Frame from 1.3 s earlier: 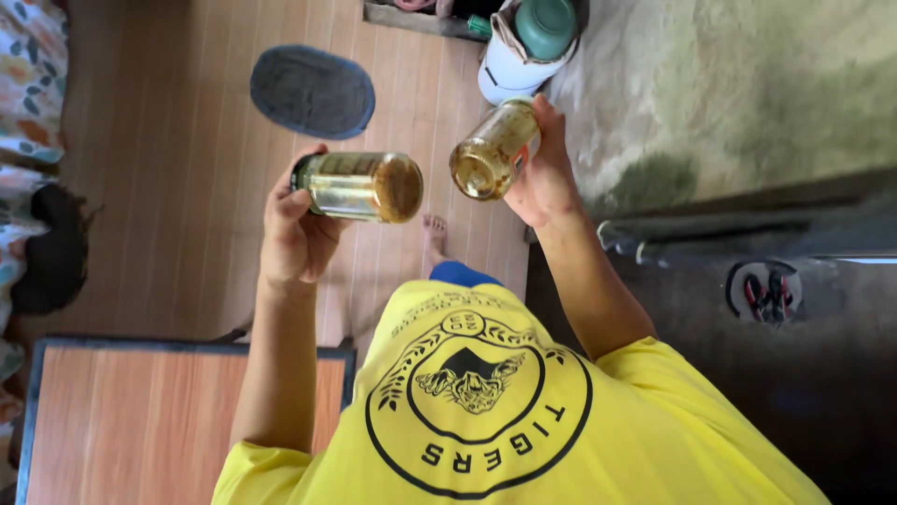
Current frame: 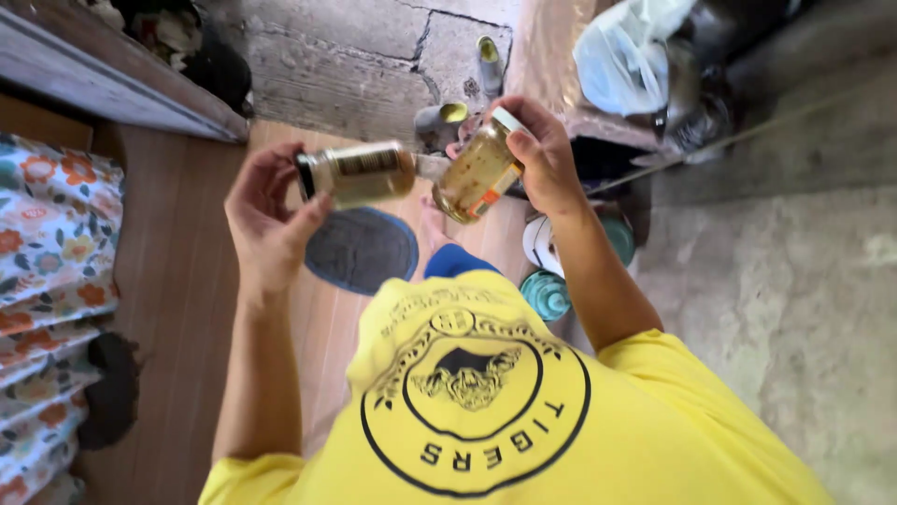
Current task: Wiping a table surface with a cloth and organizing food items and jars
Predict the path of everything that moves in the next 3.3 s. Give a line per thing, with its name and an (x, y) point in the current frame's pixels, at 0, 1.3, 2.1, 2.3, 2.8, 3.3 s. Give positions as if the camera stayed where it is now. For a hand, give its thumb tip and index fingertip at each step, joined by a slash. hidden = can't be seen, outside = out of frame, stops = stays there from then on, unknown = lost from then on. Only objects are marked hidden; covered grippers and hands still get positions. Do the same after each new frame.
glass jar with black lid: (356, 175) outside outside outside outside outside
glass jar with white lid: (479, 168) outside outside outside outside outside
left hand: (334, 193)/(293, 145) outside outside outside outside outside
right hand: (505, 135)/(484, 112) outside outside outside outside outside

